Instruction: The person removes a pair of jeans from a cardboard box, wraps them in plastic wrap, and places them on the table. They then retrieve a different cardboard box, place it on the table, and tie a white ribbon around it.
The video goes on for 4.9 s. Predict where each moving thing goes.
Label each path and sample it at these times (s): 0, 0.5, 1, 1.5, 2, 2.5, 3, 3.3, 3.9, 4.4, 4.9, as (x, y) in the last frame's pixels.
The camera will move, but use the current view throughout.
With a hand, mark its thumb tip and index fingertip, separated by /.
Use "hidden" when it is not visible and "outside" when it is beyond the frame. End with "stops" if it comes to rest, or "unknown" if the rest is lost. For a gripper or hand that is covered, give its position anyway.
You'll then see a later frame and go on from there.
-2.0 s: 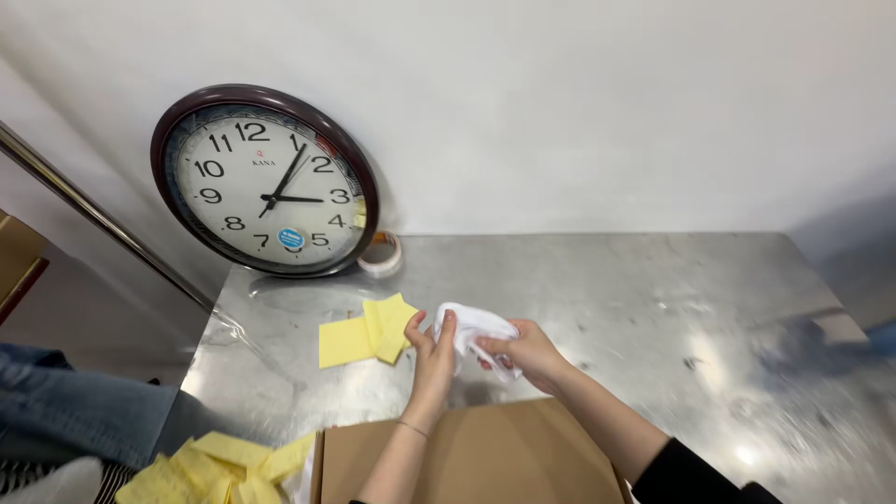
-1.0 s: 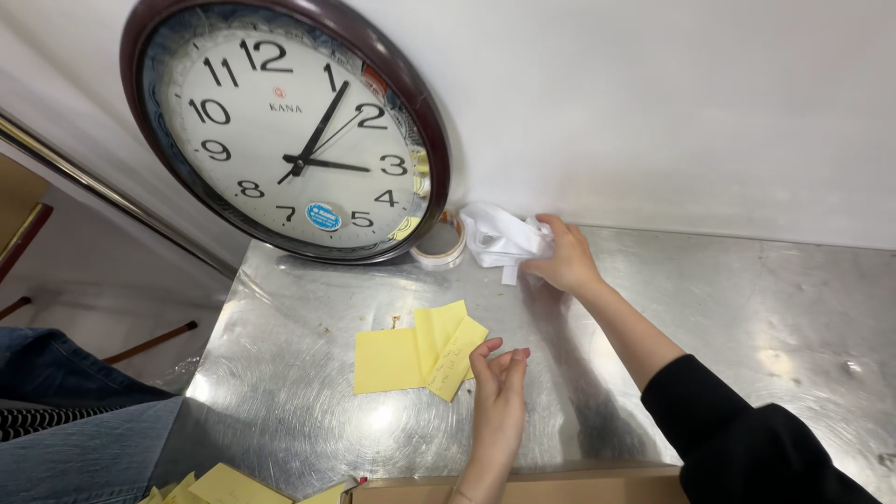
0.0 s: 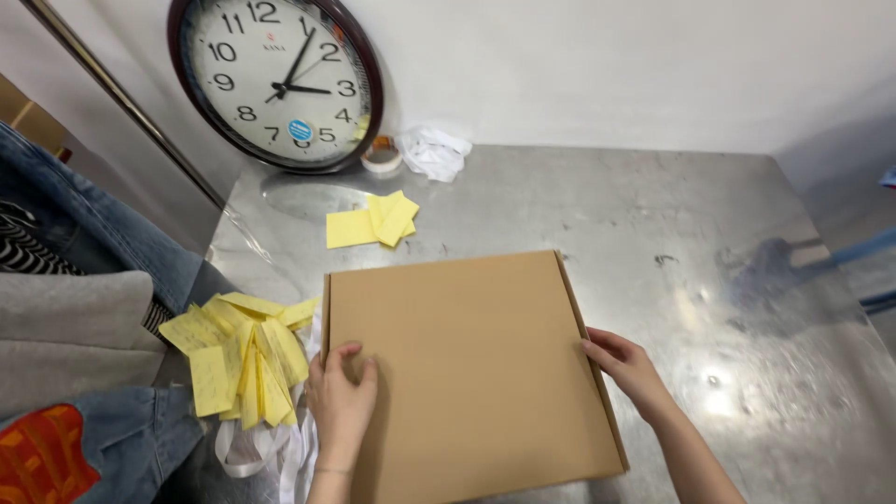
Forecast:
brown cardboard box: (469, 375) (539, 356) (533, 353) (522, 372) (534, 369) (524, 276) (517, 236) stops
dark gray denim shorts: hidden hidden hidden hidden hidden (531, 368) (531, 368) (531, 368) (523, 351) (575, 331) (826, 390)
clear plastic bag: hidden hidden hidden hidden hidden (511, 371) (511, 371) (511, 371) (504, 356) (553, 339) (798, 389)
left hand: (368, 364)/(358, 349) (435, 339)/(403, 314) (424, 418)/(395, 403) (422, 438)/(407, 454) (364, 442)/(351, 385) (382, 146)/(403, 115) (412, 180)/(407, 142) (461, 281)/(448, 240) (458, 327)/(438, 338) (587, 291)/(586, 317) (763, 311)/(768, 311)
right hand: (585, 344)/(578, 332) (672, 356)/(653, 359) (660, 339)/(646, 345) (649, 342)/(637, 345) (639, 352)/(633, 337) (643, 343)/(641, 329) (641, 328)/(639, 317) (647, 329)/(654, 305) (580, 340)/(599, 318) (630, 337)/(627, 318) outside/(891, 413)

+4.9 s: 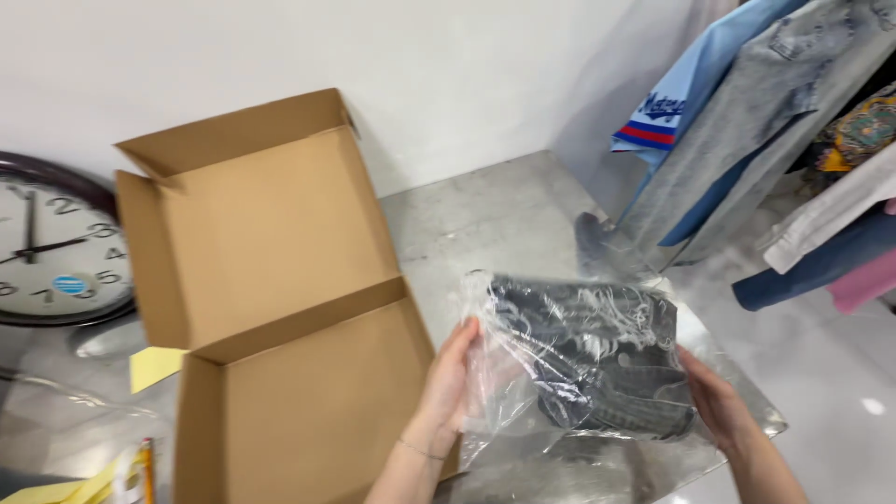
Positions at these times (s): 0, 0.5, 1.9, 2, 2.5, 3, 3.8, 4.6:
brown cardboard box: (294, 325) (294, 325) (290, 344) (280, 361) (343, 424) (350, 460) (298, 425) (281, 403)
dark gray denim shorts: (595, 353) (615, 364) (628, 356) stops
clear plastic bag: (574, 361) (596, 375) (605, 375) stops
left hand: (477, 321)/(495, 315) (497, 346)/(485, 335) (130, 309)/(157, 303) (113, 363)/(137, 347) outside/(207, 494) unknown
right hand: (685, 359)/(665, 345) (680, 345)/(690, 335) (449, 373)/(453, 364) (449, 375)/(453, 371) (502, 372)/(500, 346) (480, 430)/(483, 413) (530, 357)/(503, 338) (480, 304)/(477, 279)

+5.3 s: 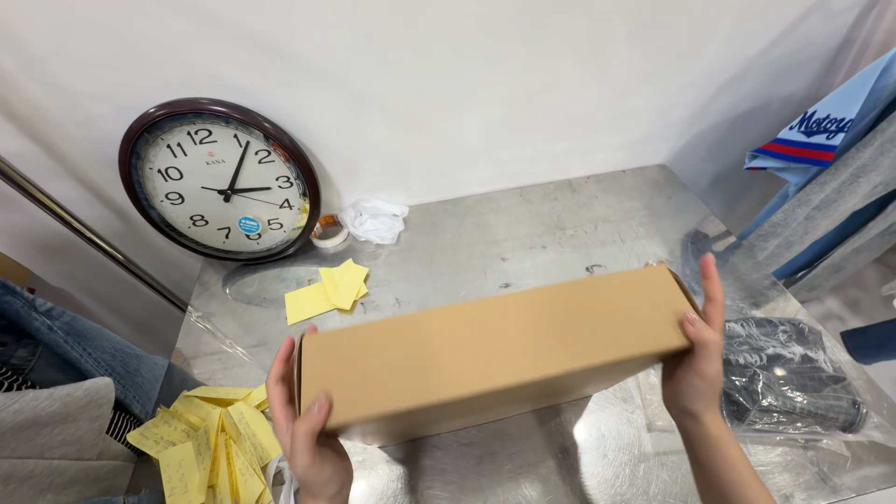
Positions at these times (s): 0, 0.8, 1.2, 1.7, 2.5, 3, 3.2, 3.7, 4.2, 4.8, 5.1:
brown cardboard box: (493, 353) (502, 314) (599, 239) (650, 203) stops
dark gray denim shorts: (784, 375) (784, 375) (784, 375) (784, 375) (784, 375) (666, 385) (572, 394) (513, 404) (511, 341) (487, 291) (487, 291)
clear plastic bag: (773, 385) (773, 385) (773, 385) (773, 385) (773, 385) (657, 385) (561, 399) (504, 411) (499, 403) (492, 351) (492, 352)
left hand: (324, 402)/(291, 341) (407, 391)/(402, 379) (511, 298)/(497, 288) (596, 251)/(567, 249) (623, 331)/(607, 334) (584, 409)/(578, 412) (490, 427)/(489, 427) (503, 492)/(528, 430) (487, 326)/(496, 310) (482, 464)/(478, 425) (431, 495)/(430, 475)
right hand: (688, 323)/(699, 260) (632, 330)/(630, 328) (729, 256)/(723, 259) (769, 214)/(758, 228) (840, 324)/(823, 330) (730, 370)/(730, 367) (637, 376)/(639, 372) (597, 389)/(595, 398) (607, 443)/(602, 439) (613, 435)/(614, 436) (532, 431)/(532, 412)

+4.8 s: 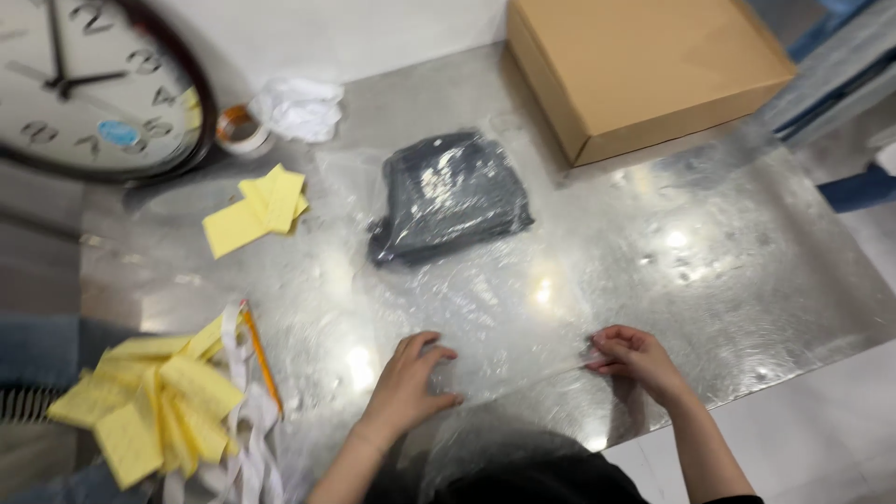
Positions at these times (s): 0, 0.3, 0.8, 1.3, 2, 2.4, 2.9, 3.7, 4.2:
dark gray denim shorts: (452, 196) (452, 196) (452, 196) (452, 196) (475, 235) (471, 234) (480, 238) (714, 380) (708, 337)
clear plastic bag: (462, 273) (462, 275) (462, 276) (459, 272) (512, 313) (532, 279) (556, 278) (416, 299) (416, 299)
left hand: (459, 400)/(452, 360) (406, 434)/(404, 414) (410, 425)/(409, 419) (429, 413)/(416, 397) (610, 440)/(598, 432) (382, 218)/(365, 208) (394, 229)/(402, 232) (306, 267)/(284, 240) (757, 333)/(659, 296)
right hand: (595, 344)/(596, 343) (512, 357)/(511, 335) (436, 418)/(433, 405) (586, 358)/(589, 347) (490, 244)/(506, 264) (461, 206)/(485, 236) (497, 230)/(489, 225) (776, 402)/(734, 381) (746, 349)/(722, 319)

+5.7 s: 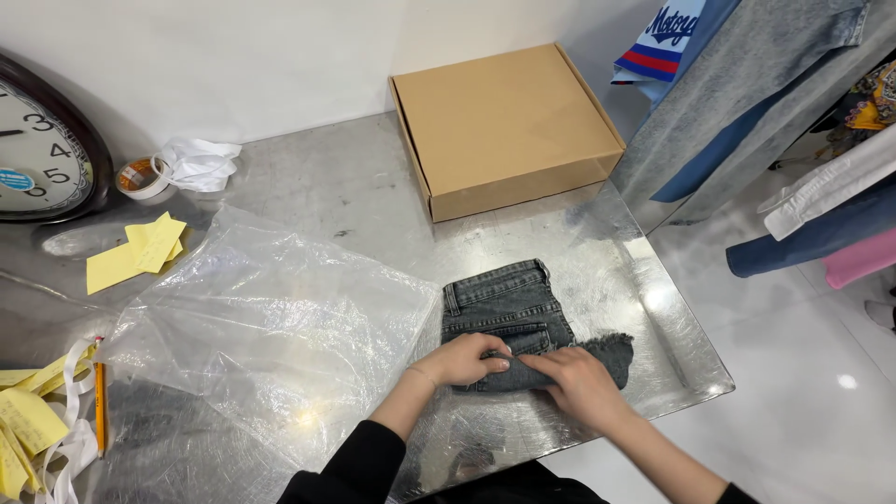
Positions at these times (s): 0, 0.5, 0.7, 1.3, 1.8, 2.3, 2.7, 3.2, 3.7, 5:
dark gray denim shorts: (525, 329) (515, 310) (513, 302) (513, 297) (500, 291) (329, 170) (338, 122) stops
clear plastic bag: (280, 339) (280, 339) (280, 339) (280, 339) (280, 339) (280, 339) (280, 339) (280, 339) (280, 339) (337, 320)
left hand: (507, 360)/(510, 357) (479, 357)/(502, 305) (481, 340)/(495, 299) (485, 287)/(499, 263) (483, 289)/(483, 292) (317, 159)/(337, 183) (329, 112)/(343, 153) (339, 139)/(349, 165) (332, 411)/(317, 391) (155, 409)/(165, 412)
right hand: (547, 384)/(520, 355) (511, 330)/(507, 314) (508, 331)/(512, 307) (519, 304)/(530, 299) (515, 274)/(509, 272) (414, 170)/(410, 178) (395, 205)/(390, 212) (404, 219)/(397, 229) (431, 306)/(437, 284) (450, 394)/(473, 395)

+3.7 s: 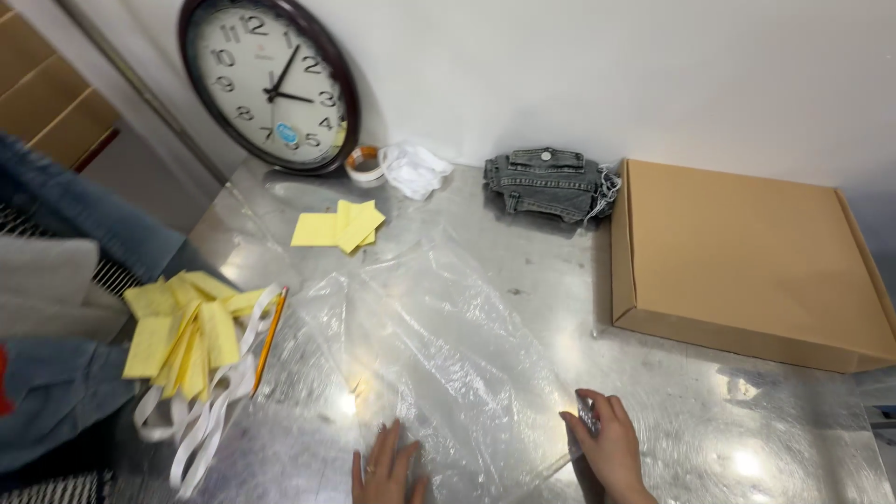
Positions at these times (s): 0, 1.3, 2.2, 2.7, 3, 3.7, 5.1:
clear plastic bag: (434, 378) (475, 370) (474, 454) (472, 438) (465, 431) (450, 434) (450, 434)
left hand: (425, 470)/(419, 439) (289, 382)/(290, 383) (326, 427)/(323, 419) (436, 381)/(433, 342) (392, 338)/(382, 305) (420, 439)/(415, 391) (375, 410)/(375, 371)
right hand: (564, 415)/(578, 392) outside (569, 482)/(601, 460) (522, 379)/(540, 352) (556, 392)/(577, 366) (451, 449)/(459, 410) (530, 450)/(557, 415)

